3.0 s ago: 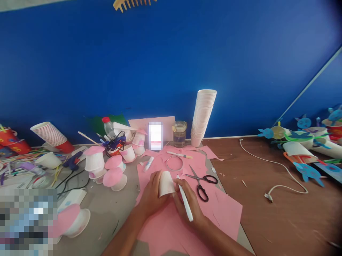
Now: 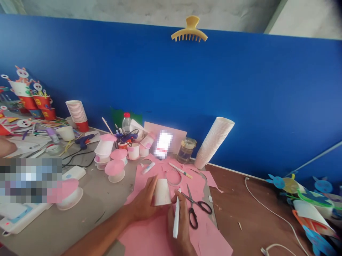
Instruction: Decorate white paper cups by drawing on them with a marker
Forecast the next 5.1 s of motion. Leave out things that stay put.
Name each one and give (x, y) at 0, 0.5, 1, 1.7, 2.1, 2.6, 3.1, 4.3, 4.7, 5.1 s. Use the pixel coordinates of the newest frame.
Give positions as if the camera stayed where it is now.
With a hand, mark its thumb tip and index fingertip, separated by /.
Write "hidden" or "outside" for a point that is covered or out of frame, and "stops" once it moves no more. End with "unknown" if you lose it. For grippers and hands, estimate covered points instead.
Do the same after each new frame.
white marker: (177, 216) (172, 220) (169, 222) (189, 214) (188, 217) stops
left hand: (166, 206)/(161, 176) (165, 205)/(165, 179) (165, 210)/(167, 186) (166, 204)/(166, 180) (164, 200)/(165, 181) (163, 200)/(165, 185) (161, 200)/(165, 184) stops
right hand: (170, 214)/(169, 202) (170, 206)/(168, 193) (170, 210)/(162, 199) (182, 204)/(172, 202) (175, 205)/(172, 208) (173, 205)/(171, 208) (172, 206)/(170, 209) (170, 208)/(168, 213) stops

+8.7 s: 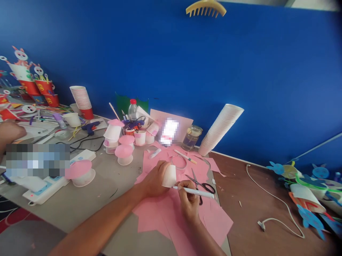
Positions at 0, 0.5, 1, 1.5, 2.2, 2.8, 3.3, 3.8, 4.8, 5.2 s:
left hand: (171, 182)/(173, 168) (172, 183)/(172, 169) (171, 183)/(172, 168) (173, 183)/(172, 168) (171, 183)/(172, 168) (173, 183)/(172, 168) (175, 185)/(171, 161) (175, 185)/(172, 166) stops

